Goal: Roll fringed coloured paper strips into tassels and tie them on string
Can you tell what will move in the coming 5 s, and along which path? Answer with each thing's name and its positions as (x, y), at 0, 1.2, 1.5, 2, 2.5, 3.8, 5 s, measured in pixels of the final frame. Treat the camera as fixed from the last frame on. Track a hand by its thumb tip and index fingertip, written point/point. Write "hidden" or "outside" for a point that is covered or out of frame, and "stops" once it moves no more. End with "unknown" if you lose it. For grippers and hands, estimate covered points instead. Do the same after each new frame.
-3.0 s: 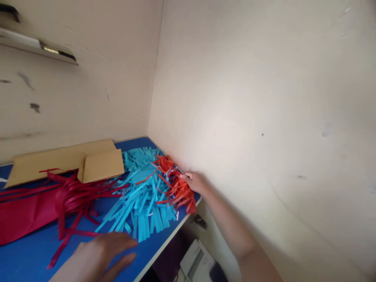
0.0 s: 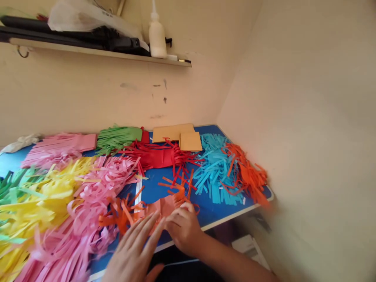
orange fringed paper strip: (160, 208) (170, 213) (166, 215) (166, 214) (167, 212) (168, 209) (171, 205)
left hand: (143, 259)/(151, 235) (165, 231)/(170, 220) (159, 225)/(158, 224) (156, 210)/(154, 213) (156, 209)/(151, 210) (163, 217)/(162, 213) (157, 205)/(158, 204)
right hand: (168, 224)/(163, 228) (182, 221)/(177, 220) (180, 213)/(180, 215) (178, 205)/(179, 207) (182, 201)/(185, 200) (183, 211)/(179, 210) (181, 196)/(184, 193)

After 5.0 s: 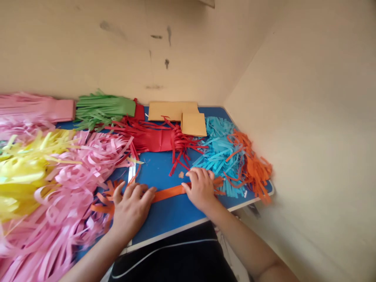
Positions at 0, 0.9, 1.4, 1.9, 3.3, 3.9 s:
orange fringed paper strip: (168, 193) (167, 193) (166, 193) (164, 193) (171, 194) (174, 214)
left hand: (152, 192)/(154, 190) (150, 201)/(153, 201) (153, 194)/(149, 199) (154, 195)/(163, 195) (154, 198)/(162, 196) (165, 213)/(169, 215)
right hand: (180, 183)/(183, 180) (180, 189)/(183, 190) (180, 187)/(184, 189) (174, 190)/(175, 192) (182, 189)/(182, 188) (181, 213)/(182, 212)

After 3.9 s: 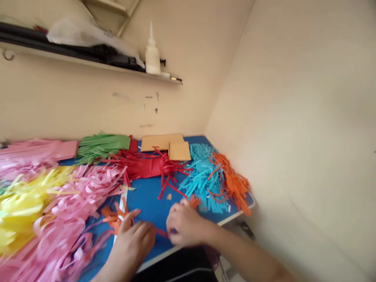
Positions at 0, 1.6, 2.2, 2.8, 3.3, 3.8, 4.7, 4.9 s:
orange fringed paper strip: (162, 233) hidden (151, 281) (149, 269) outside (159, 275) outside outside
thin white ribbon string: hidden (184, 173) (161, 239) (164, 244) (171, 242) (169, 251) (185, 268) (182, 268)
right hand: (169, 233)/(170, 232) (184, 176)/(181, 177) (164, 238)/(164, 238) (164, 245)/(164, 241) (169, 243)/(169, 243) (174, 248)/(173, 248) (196, 266)/(195, 265) (195, 265)/(194, 267)

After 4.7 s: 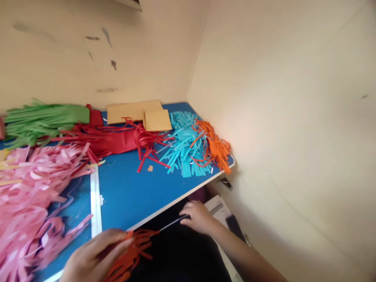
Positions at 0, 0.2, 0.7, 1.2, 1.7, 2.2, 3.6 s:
orange fringed paper strip: (130, 252) (142, 251) (157, 242) (170, 234) (139, 256) (135, 262) (136, 266)
thin white ribbon string: (172, 224) (169, 224) (213, 199) (205, 207) (149, 225) stops
left hand: (136, 245)/(132, 238) (158, 236)/(160, 236) unknown
right hand: (181, 221)/(180, 220) (181, 220)/(180, 221) (258, 169)/(253, 164) (232, 171)/(225, 176) (155, 230)/(152, 244) (156, 230)/(153, 241) (161, 219)/(151, 228)

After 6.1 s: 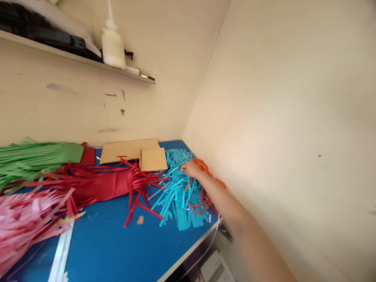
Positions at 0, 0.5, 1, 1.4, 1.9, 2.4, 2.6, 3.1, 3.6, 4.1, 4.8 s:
light blue fringed paper strip: (180, 177) (183, 170) (186, 150) (183, 153) (184, 161) (182, 164) (184, 167) (185, 165) (170, 151) (139, 199) (122, 240)
right hand: (179, 170)/(180, 168) (186, 162)/(186, 161) (194, 137)/(192, 137) (190, 143)/(184, 134) (189, 153)/(183, 147) (188, 157)/(183, 151) (188, 160)/(182, 154) (193, 150)/(193, 153) (177, 150)/(172, 152) (116, 266)/(99, 248) unknown

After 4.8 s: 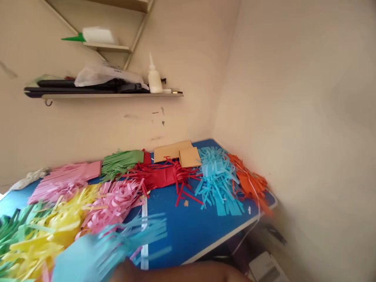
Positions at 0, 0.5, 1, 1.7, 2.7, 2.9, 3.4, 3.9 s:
light blue fringed paper strip: (176, 208) (171, 226) (175, 234) (177, 233) (175, 230) (173, 233) (175, 225) (170, 231)

